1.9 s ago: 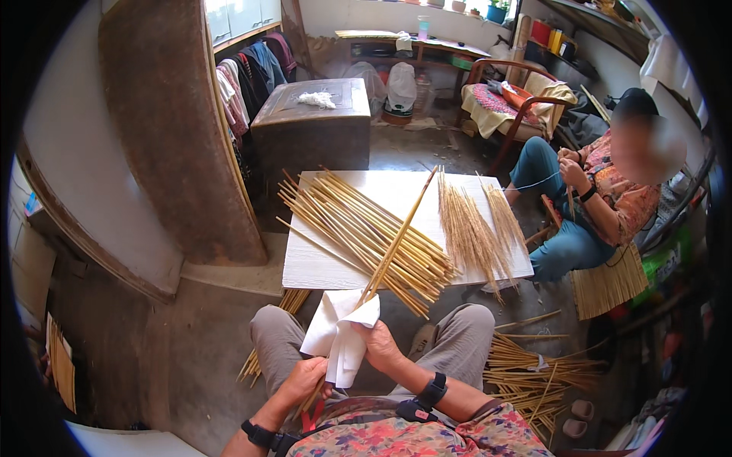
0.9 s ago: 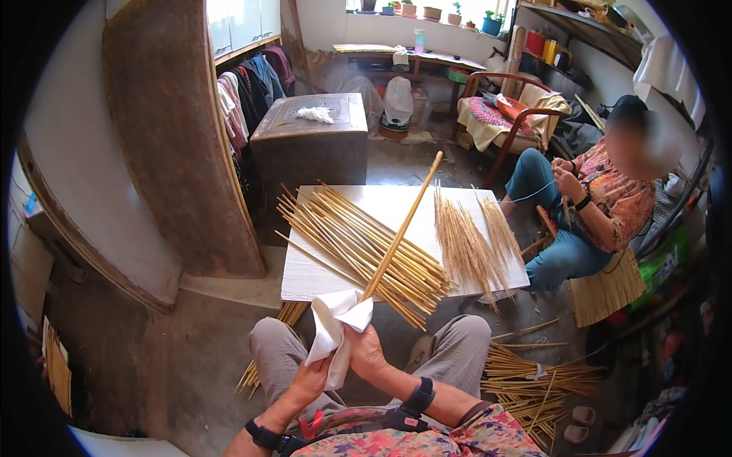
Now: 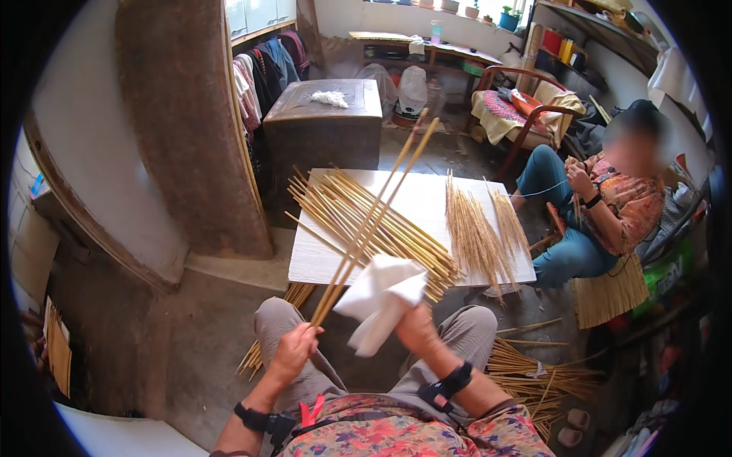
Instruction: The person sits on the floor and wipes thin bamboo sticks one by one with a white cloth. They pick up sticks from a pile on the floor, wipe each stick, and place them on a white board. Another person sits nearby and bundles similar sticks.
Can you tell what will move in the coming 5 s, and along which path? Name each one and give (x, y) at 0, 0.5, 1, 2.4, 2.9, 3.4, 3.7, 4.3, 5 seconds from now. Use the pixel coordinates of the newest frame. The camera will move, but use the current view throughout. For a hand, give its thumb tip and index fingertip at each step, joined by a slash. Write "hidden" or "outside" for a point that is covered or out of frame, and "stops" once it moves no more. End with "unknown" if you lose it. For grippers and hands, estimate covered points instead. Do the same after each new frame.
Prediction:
white cloth: (381, 295) (361, 309) (515, 235) (395, 365) (498, 337) (436, 308) (394, 328) (397, 312) (404, 317)
pair of thin bamboo sticks: (368, 228) (411, 259) (325, 306) (373, 370) (388, 370) (407, 268) (383, 277) (417, 281) (382, 282)
left hand: (313, 331)/(322, 335) (345, 347)/(347, 348) (255, 390)/(254, 389) (348, 377)/(338, 376) (290, 378)/(285, 380) (337, 366)/(345, 361) (351, 356)/(358, 358) (365, 369)/(365, 363) (321, 373)/(323, 354)
right hand: (396, 298)/(393, 288) (375, 300)/(372, 288) (528, 234)/(518, 225) (413, 363)/(414, 360) (518, 334)/(518, 334) (447, 333)/(445, 320) (411, 337)/(401, 331) (418, 301)/(404, 291) (426, 310)/(417, 302)

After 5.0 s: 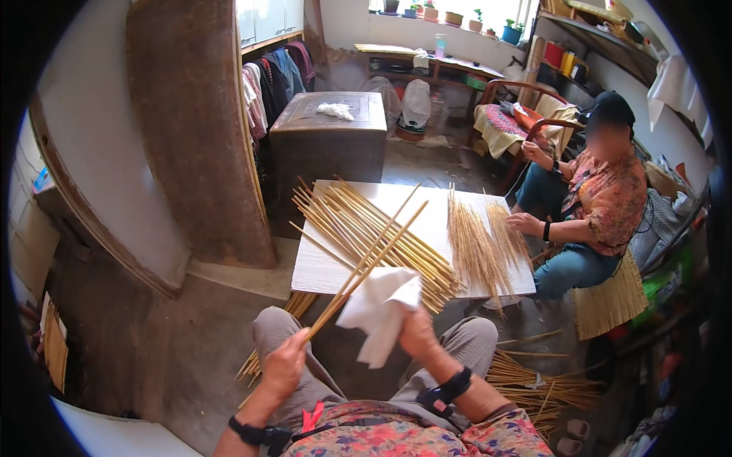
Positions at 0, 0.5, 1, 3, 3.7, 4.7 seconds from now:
white cloth: (381, 306) (357, 318) (364, 325) (368, 325) (515, 261) (512, 298)
pair of thin bamboo sticks: (360, 272) (395, 290) (363, 273) (416, 284) (205, 313) (282, 327)
left hand: (303, 349)/(305, 332) (336, 359)/(339, 362) (330, 350)/(336, 354) (366, 358)/(373, 354) (216, 401)/(214, 402) (273, 352)/(272, 353)
right hand: (401, 301)/(394, 294) (379, 312)/(372, 305) (372, 332)/(367, 322) (381, 319)/(379, 305) (522, 251)/(513, 248) (524, 285)/(515, 283)

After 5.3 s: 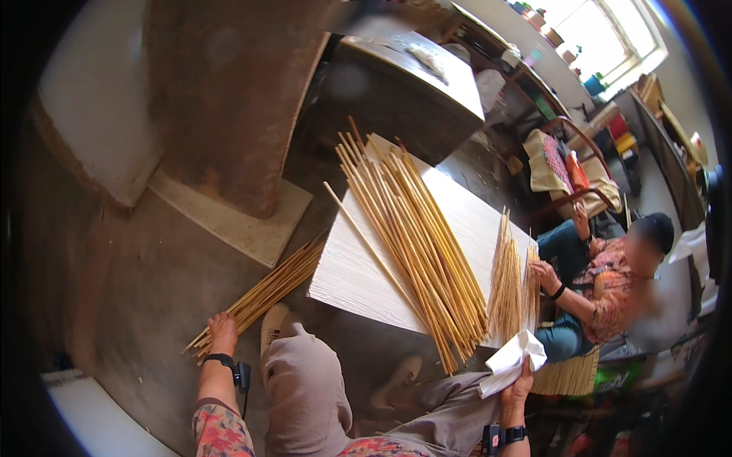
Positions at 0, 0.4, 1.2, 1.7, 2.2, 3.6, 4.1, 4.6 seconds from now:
white cloth: (512, 360) (507, 358) (503, 362) (504, 361) (505, 360) (462, 357) (471, 314) (469, 315)
pair of thin bamboo sticks: (373, 254) (373, 254) (371, 266) (374, 258) (367, 266) (432, 334) (451, 311) (447, 301)
left hand: (229, 322)/(231, 319) (262, 288)/(261, 282) (414, 319)/(426, 313) (412, 311)/(414, 309) (404, 312)/(405, 312) (444, 407)/(449, 387) (416, 414)/(437, 407) (373, 408)/(376, 390)
right hand: (529, 358)/(525, 349) (524, 359)/(521, 349) (517, 364)/(518, 353) (518, 360)/(519, 351) (520, 361)/(521, 350) (490, 355)/(475, 336) (500, 306)/(479, 283) (506, 310)/(491, 286)

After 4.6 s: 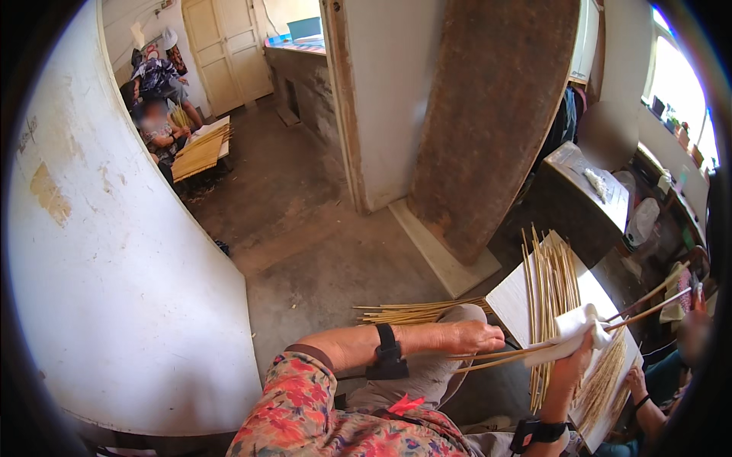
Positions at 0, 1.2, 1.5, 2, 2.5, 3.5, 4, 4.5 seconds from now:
white cloth: (571, 331) (506, 352) (535, 356) (619, 401) (566, 387) (560, 370) (600, 406) (512, 365)
pair of thin bamboo sticks: (560, 340) (567, 342) (584, 351) (484, 365) (590, 326) (572, 366) (540, 298) (574, 353)
left hand: (495, 350)/(501, 344) (501, 367)/(491, 379) (483, 376)/(477, 377) (382, 347)/(383, 345) (484, 358)/(484, 360) (476, 373)/(476, 369) (421, 343)/(419, 342) (491, 382)/(484, 391)
right hand: (593, 329)/(589, 318) (514, 359)/(506, 351) (552, 360)/(546, 349) (631, 405)/(631, 394) (567, 400)/(569, 390) (576, 371)/(576, 363) (614, 412)/(613, 405) (525, 373)/(520, 365)

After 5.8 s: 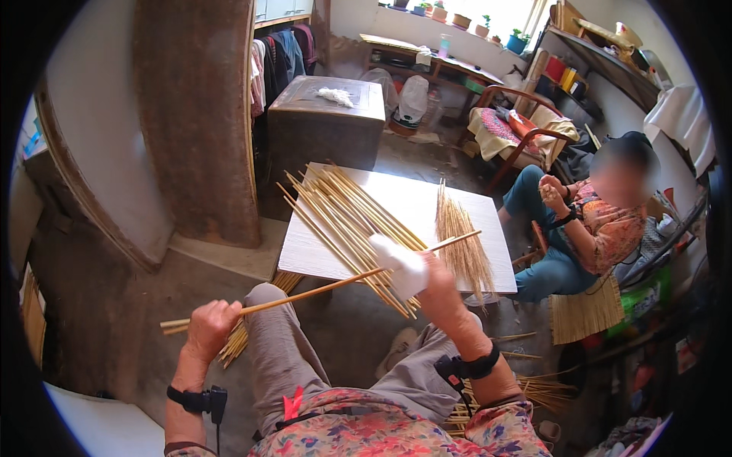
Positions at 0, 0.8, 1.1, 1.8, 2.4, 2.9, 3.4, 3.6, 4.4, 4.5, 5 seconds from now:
white cloth: (400, 266) (338, 302) (445, 210) (377, 273) (363, 298) (351, 313) (341, 323) (343, 317) (324, 308) (322, 307) (379, 244)
pair of thin bamboo sticks: (326, 288) (297, 298) (456, 152) (369, 279) (367, 215) (381, 200) (356, 178) (369, 203) (385, 246) (380, 241) (328, 312)
left hand: (236, 315)/(235, 310) (221, 284)/(228, 271) (277, 285)/(272, 253) (326, 335)/(335, 343) (318, 312)/(325, 312) (340, 306)/(338, 306) (313, 292)/(312, 293) (312, 289)/(306, 277) (333, 337)/(335, 333) (329, 338)/(331, 332) (246, 397)/(243, 390)
right hand: (408, 277)/(409, 255) (353, 313)/(353, 299) (434, 216)/(432, 198) (386, 251)/(378, 249) (372, 307)/(371, 289) (351, 318)/(342, 309) (353, 319)/(344, 307) (370, 301)/(345, 298) (344, 304)/(331, 298) (339, 301)/(326, 294) (403, 227)/(393, 219)

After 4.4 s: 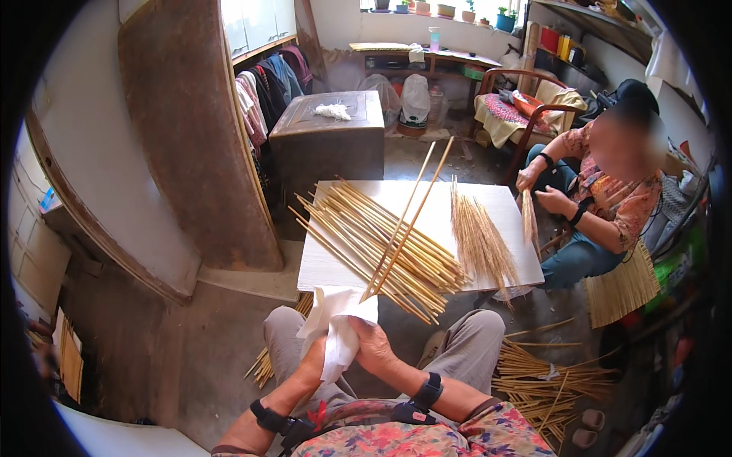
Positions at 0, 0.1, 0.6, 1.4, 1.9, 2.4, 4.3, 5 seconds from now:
white cloth: (336, 323) (334, 322) (386, 255) (348, 334) (330, 343) (333, 343) (389, 261) (334, 309)
pair of thin bamboo sticks: (389, 257) (383, 253) (341, 326) (360, 245) (351, 284) (342, 309) (356, 310) (372, 263)
left hand: (348, 349)/(351, 345) (344, 350)/(347, 345) (273, 410)/(270, 404) (307, 348)/(308, 337) (314, 377)/(319, 381) (312, 377)/(324, 383) (276, 397)/(273, 391) (298, 381)/(295, 378)
right hand: (353, 318)/(343, 312) (348, 315)/(338, 309) (406, 235)/(397, 229) (359, 325)/(352, 320) (334, 332)/(331, 329) (334, 332)/(334, 326) (408, 245)/(399, 240) (347, 294)/(346, 282)

